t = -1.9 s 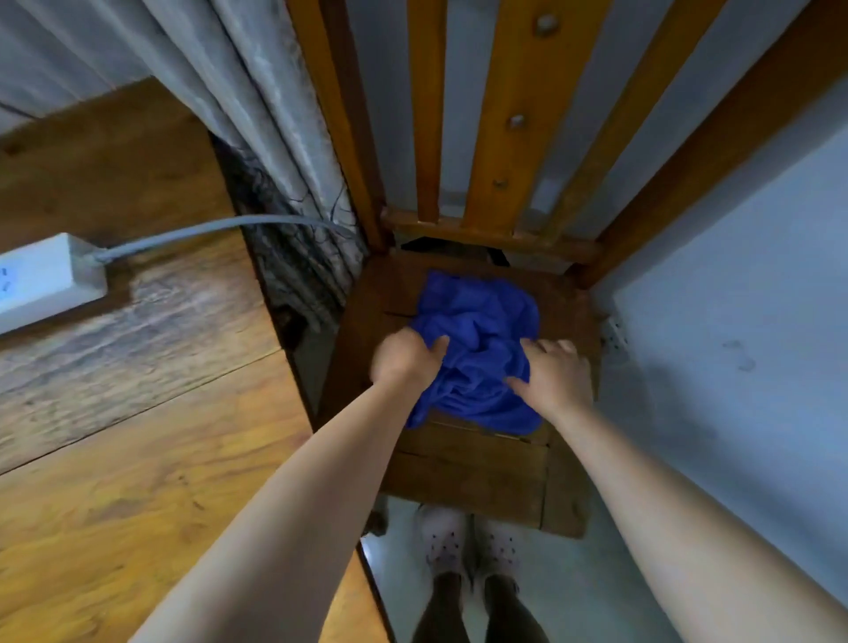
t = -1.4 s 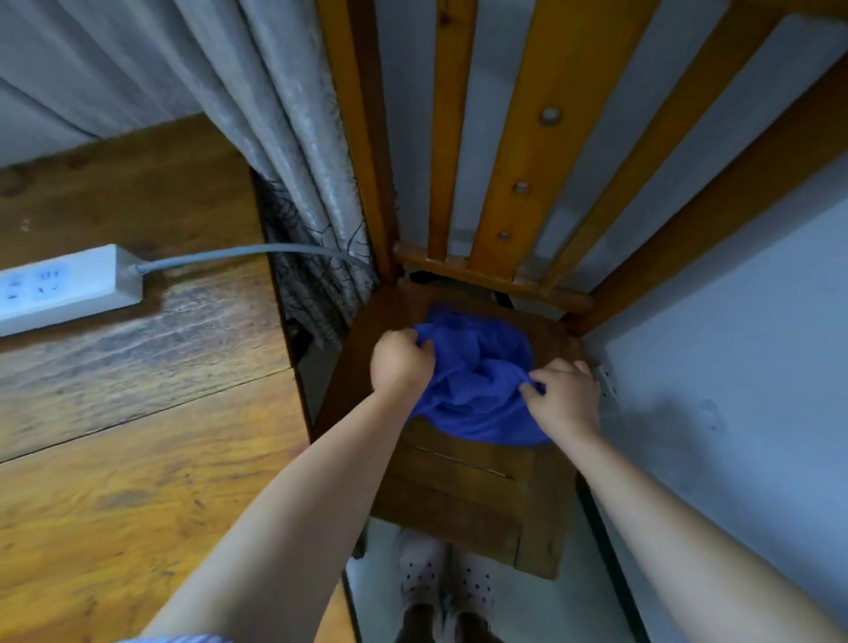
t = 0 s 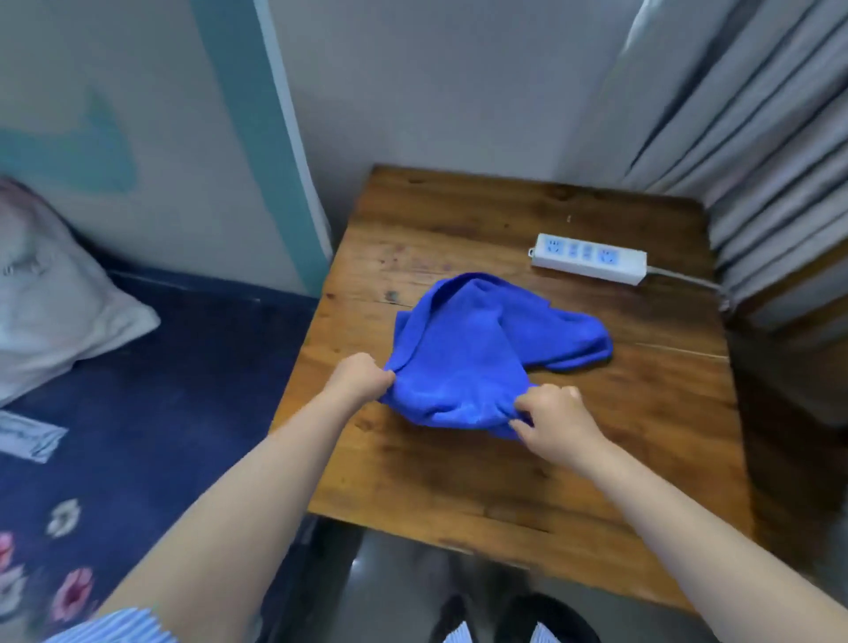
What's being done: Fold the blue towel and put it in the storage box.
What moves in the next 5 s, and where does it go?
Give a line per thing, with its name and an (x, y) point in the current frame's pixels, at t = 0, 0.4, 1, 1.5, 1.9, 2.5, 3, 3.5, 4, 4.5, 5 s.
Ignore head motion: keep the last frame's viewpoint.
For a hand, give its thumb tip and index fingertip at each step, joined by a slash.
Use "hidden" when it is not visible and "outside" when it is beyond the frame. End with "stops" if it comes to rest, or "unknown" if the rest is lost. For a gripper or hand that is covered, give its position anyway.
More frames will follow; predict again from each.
blue towel: (477, 350) (467, 379) (480, 376) (473, 373) (514, 367) (505, 384) (506, 378) (516, 318) (479, 141) (462, 293) (457, 386)
left hand: (383, 377)/(378, 395) (385, 400)/(368, 399) (399, 383)/(391, 387) (374, 344)/(382, 347) (385, 396)/(390, 403) (404, 408)/(402, 413) (389, 362)/(401, 353) (376, 232)/(379, 224) outside (342, 314)/(339, 317) (341, 459)/(337, 467)
right hand: (509, 412)/(517, 419) (512, 407)/(508, 426) (517, 368)/(534, 386) (542, 379)/(541, 390) (658, 473)/(653, 481) (569, 417)/(572, 424) (603, 379)/(606, 372) (636, 274)/(649, 270) outside (575, 309)/(588, 321) (574, 465)/(581, 467)

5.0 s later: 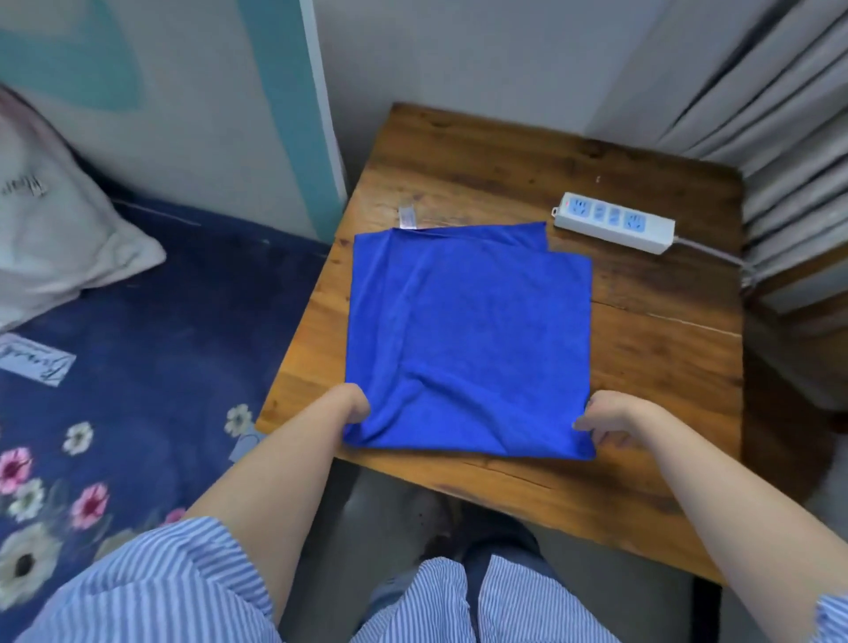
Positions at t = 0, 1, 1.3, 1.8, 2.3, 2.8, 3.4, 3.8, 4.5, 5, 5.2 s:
blue towel: (469, 342) (473, 338) (476, 319) (456, 322) (454, 316) (457, 321) (474, 319) (584, 72) (524, 230) (503, 101) (467, 213)
left hand: (351, 404)/(346, 411) (399, 238)/(397, 244) (382, 223)/(385, 233) (345, 240)/(346, 247) (362, 250)/(359, 255) (349, 233)/(347, 239) (356, 187)/(373, 188) outside outside (304, 27)/(321, 29) (309, 214)/(321, 216)
right hand: (578, 426)/(585, 428) (572, 259)/(566, 266) (570, 245)/(563, 245) (520, 230)/(511, 239) (511, 233)/(506, 243) (532, 225)/(536, 233) (611, 201)/(605, 201) outside (826, 81)/(822, 94) (676, 131)/(678, 129) (598, 309)/(595, 305)

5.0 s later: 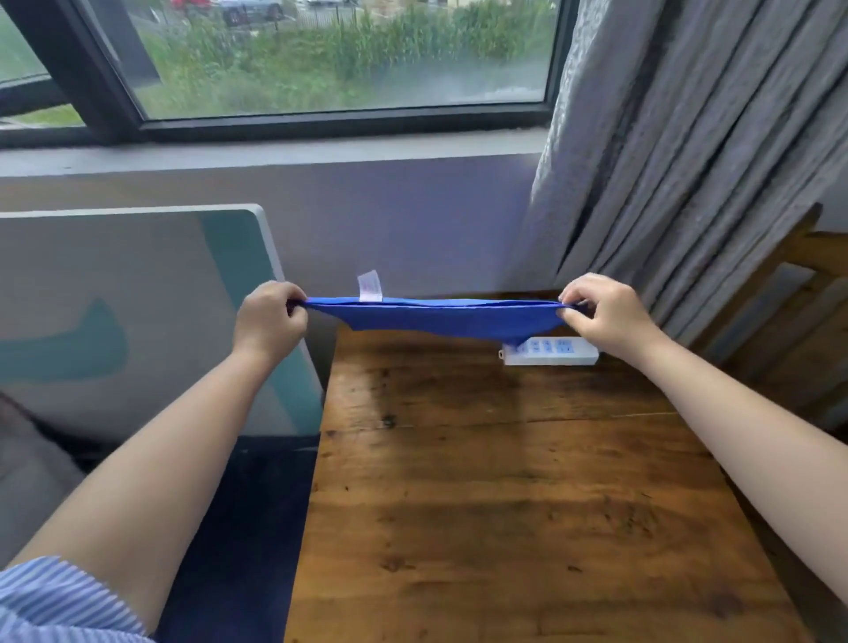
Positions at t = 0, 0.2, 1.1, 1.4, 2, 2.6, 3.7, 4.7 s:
blue towel: (444, 318) (440, 396) (442, 520) (443, 520) (445, 487) (444, 484) (443, 487) (453, 482)
left hand: (289, 306)/(300, 302) (306, 434)/(314, 431) outside (321, 568)/(320, 558) (344, 441)/(346, 439) (349, 439)/(329, 442) (407, 499)/(393, 469) (462, 467)/(444, 437)
right hand: (564, 310)/(564, 309) (570, 442)/(567, 441) (579, 633)/(582, 629) (566, 544)/(567, 535) (536, 432)/(531, 428) (528, 431)/(545, 423) (454, 518)/(458, 487) (542, 497)/(548, 493)

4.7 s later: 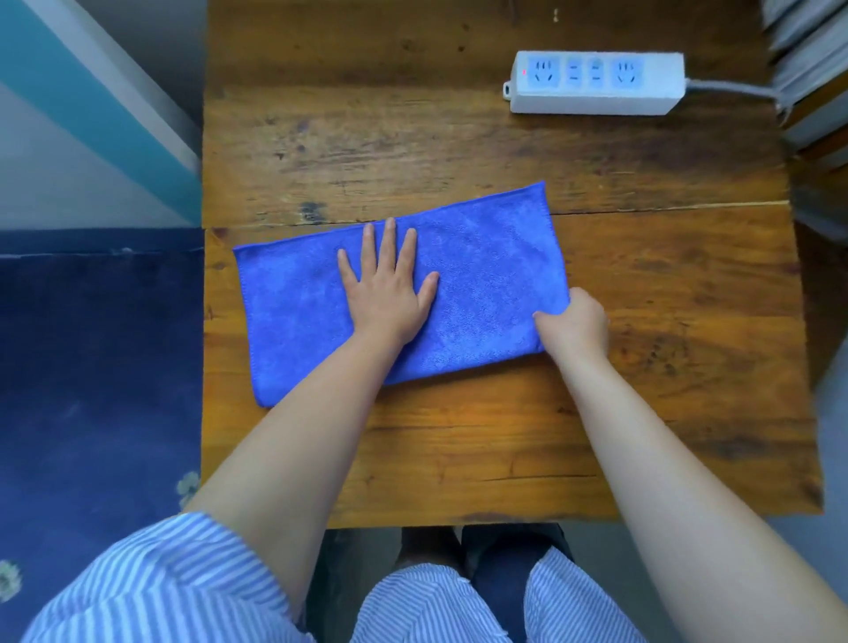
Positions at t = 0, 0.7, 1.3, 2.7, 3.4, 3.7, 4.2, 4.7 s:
blue towel: (417, 292) (329, 292) (325, 323) (343, 310) (334, 311) (299, 349) outside outside
left hand: (431, 271)/(405, 225) (247, 379)/(204, 345) (273, 345)/(280, 351) (336, 357)/(300, 311) (353, 402)/(322, 360) (283, 444)/(268, 407) outside unknown
right hand: (544, 315)/(551, 307) (325, 360)/(322, 337) (395, 405)/(360, 342) (377, 246)/(368, 203) (439, 351)/(408, 347) (380, 330)/(349, 328) outside outside

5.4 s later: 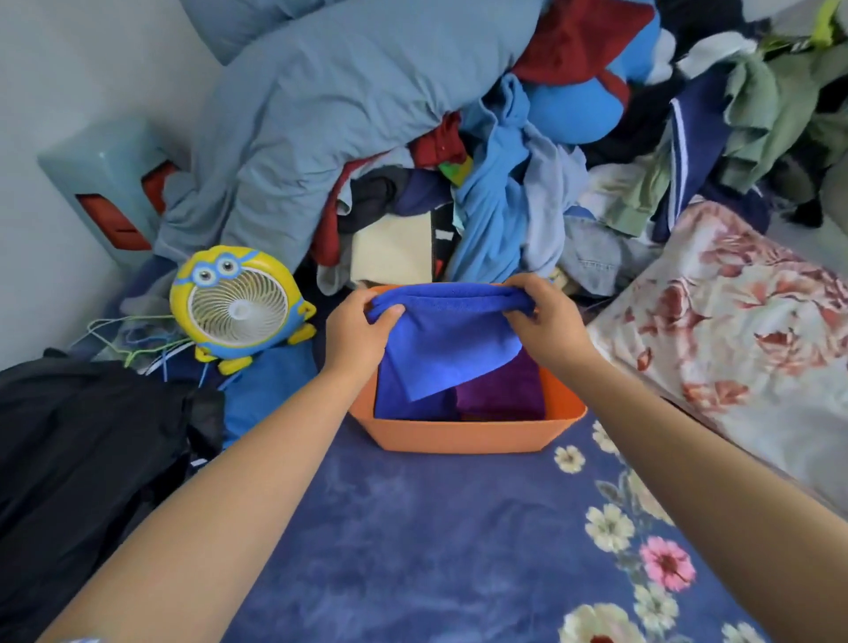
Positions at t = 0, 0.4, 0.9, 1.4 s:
blue towel: (448, 334) (417, 361) (420, 373) (423, 375)
left hand: (393, 306)/(384, 303) (382, 316)/(372, 313) (386, 331)/(385, 323) (422, 365)/(411, 343)
right hand: (513, 315)/(502, 288) (453, 332)/(448, 320) (446, 337)/(454, 333) (440, 364)/(440, 343)

